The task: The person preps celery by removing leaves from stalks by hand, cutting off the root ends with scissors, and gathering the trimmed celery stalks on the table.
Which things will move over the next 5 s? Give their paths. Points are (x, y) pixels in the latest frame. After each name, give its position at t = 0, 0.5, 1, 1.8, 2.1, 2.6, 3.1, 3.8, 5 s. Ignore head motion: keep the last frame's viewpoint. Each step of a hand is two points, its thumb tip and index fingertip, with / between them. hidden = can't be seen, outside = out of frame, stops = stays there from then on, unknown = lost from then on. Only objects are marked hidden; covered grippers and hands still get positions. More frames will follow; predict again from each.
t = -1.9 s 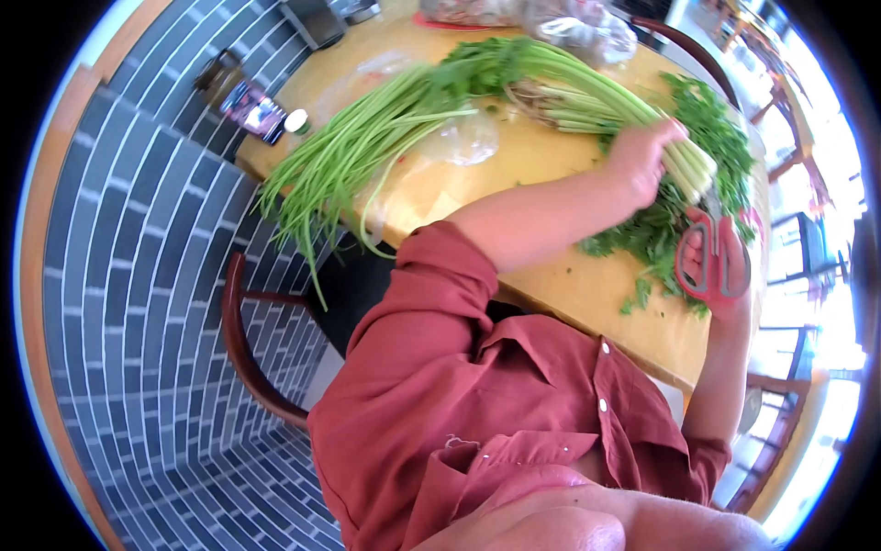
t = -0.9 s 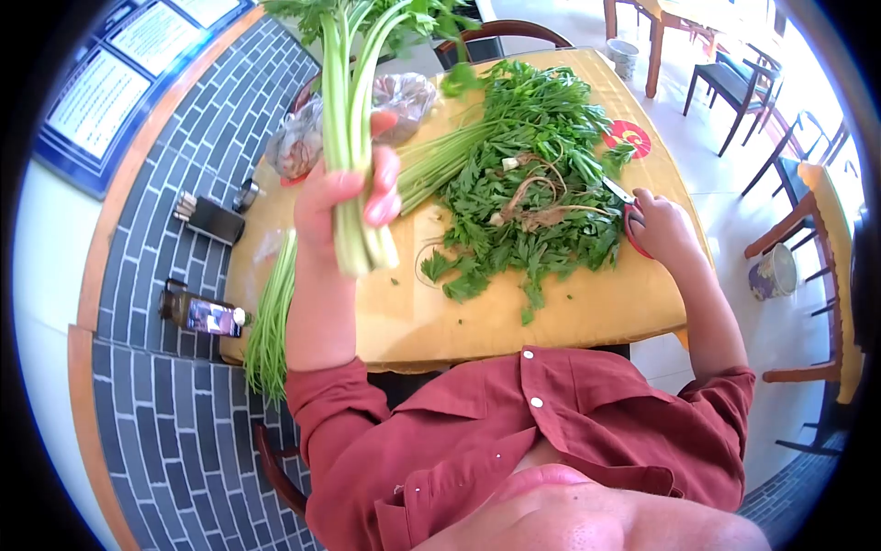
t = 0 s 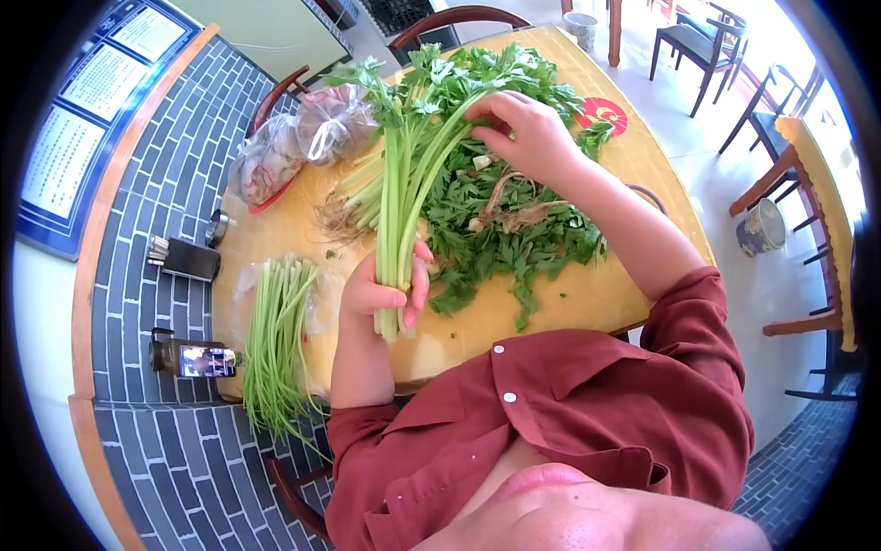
trimmed bunch of celery stalks: (402, 193) (418, 193) (393, 200) (381, 219) (374, 200) (385, 200) stops
left hand: (401, 302)/(428, 253) (422, 297)/(440, 251) (404, 286)/(420, 238) (393, 306)/(418, 255) (383, 296)/(407, 246) (384, 303)/(412, 253) (381, 300)/(410, 250) (390, 300)/(419, 250) (388, 299)/(411, 250)
right hand: (477, 133)/(476, 115) (481, 122)/(487, 119) (509, 139)/(481, 131) (528, 115)/(525, 106) (543, 152)/(553, 144) (465, 162)/(466, 130) (490, 152)/(485, 136) (496, 134)/(489, 123) (550, 65)/(534, 58)

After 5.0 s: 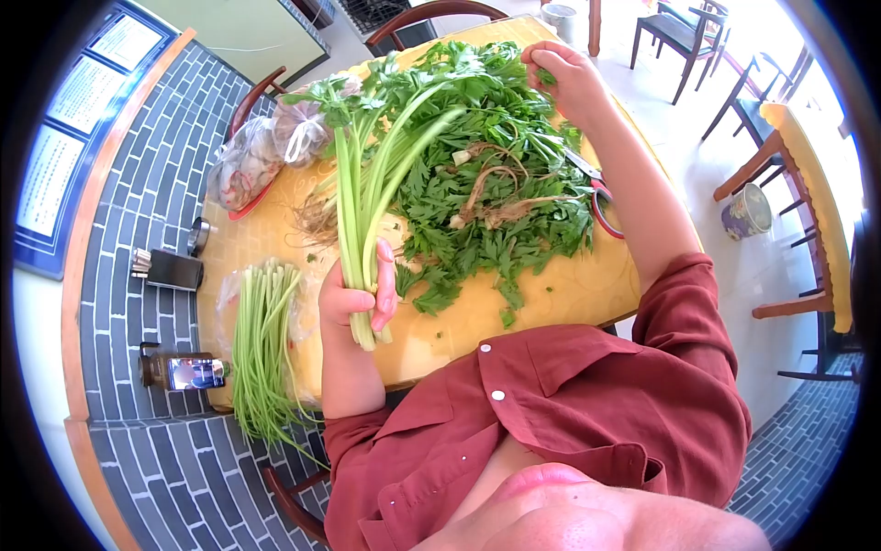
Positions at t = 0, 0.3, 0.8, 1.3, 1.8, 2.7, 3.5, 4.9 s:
trimmed bunch of celery stalks: (362, 207) (379, 205) (397, 212) (404, 212) (402, 206) (404, 199) (405, 196) (404, 206)
left hand: (370, 303)/(391, 252) (389, 307)/(406, 257) (400, 308)/(417, 264) (409, 302)/(424, 261) stops
right hand: (529, 55)/(513, 49) (492, 108)/(478, 92) (440, 143)/(421, 134) (474, 135)/(466, 127) (497, 92)/(466, 66) (508, 85)/(489, 76) (449, 114)/(446, 104) (475, 43)/(471, 48)

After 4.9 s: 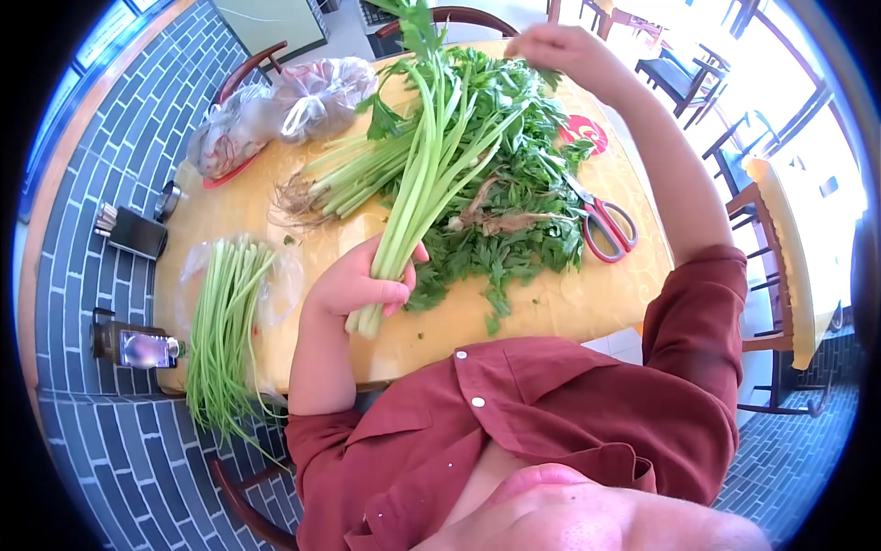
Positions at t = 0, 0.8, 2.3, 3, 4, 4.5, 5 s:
trimmed bunch of celery stalks: (417, 197) (409, 196) (368, 177) (369, 190) (308, 256) (306, 288) (307, 294)
left hand: (407, 296)/(419, 256) (400, 292)/(412, 253) (363, 283)/(382, 238) (363, 297)/(377, 253) (314, 352)/(329, 312) (315, 375)/(332, 330) (317, 378)/(332, 335)
right hand: (521, 55)/(512, 59) (500, 105)/(495, 98) (512, 80)/(502, 75) (531, 79)/(532, 78) (504, 122)/(490, 122) (500, 158)/(490, 145) (502, 121)/(488, 114)

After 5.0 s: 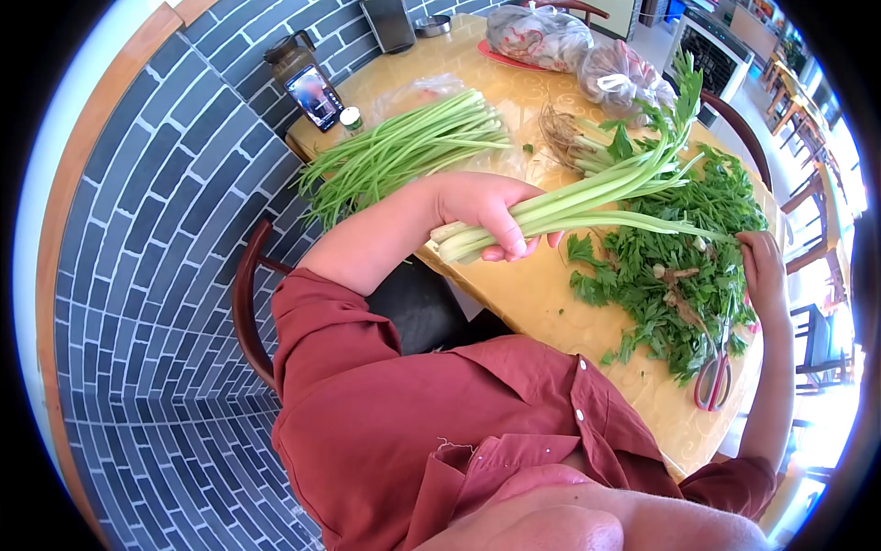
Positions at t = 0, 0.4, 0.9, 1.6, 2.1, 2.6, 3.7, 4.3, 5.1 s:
trimmed bunch of celery stalks: (578, 202) (589, 207) (590, 174) (556, 132) (536, 153) (523, 162) (577, 162) (578, 160) (532, 131)
left hand: (518, 259)/(550, 245) (525, 265)/(554, 250) (516, 240)/(543, 222) (476, 212)/(501, 191) (472, 219)/(503, 202) (466, 224)/(496, 209) (491, 232)/(510, 211) (485, 236)/(508, 216) (451, 218)/(476, 196)
right hand: (746, 248)/(745, 235) (751, 242)/(754, 239) (732, 242)/(735, 216) (756, 238)/(751, 226) (756, 241)/(749, 221) (752, 253)/(744, 228) (756, 244)/(751, 232) (761, 254)/(758, 242) (762, 239)/(760, 230)

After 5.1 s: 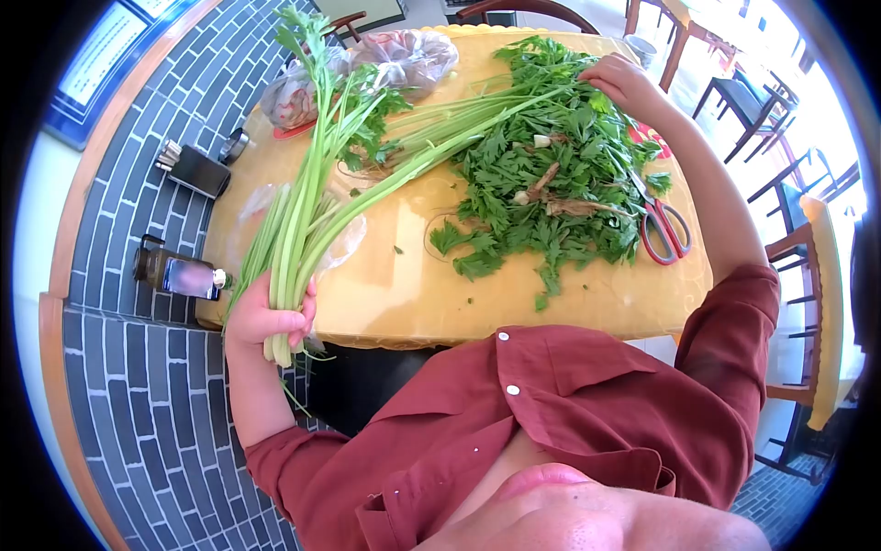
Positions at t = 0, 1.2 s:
trimmed bunch of celery stalks: (306, 207) (421, 213)
left hand: (301, 324)/(310, 289) (388, 317)/(390, 293)
right hand: (592, 81)/(586, 75) (503, 135)/(485, 122)

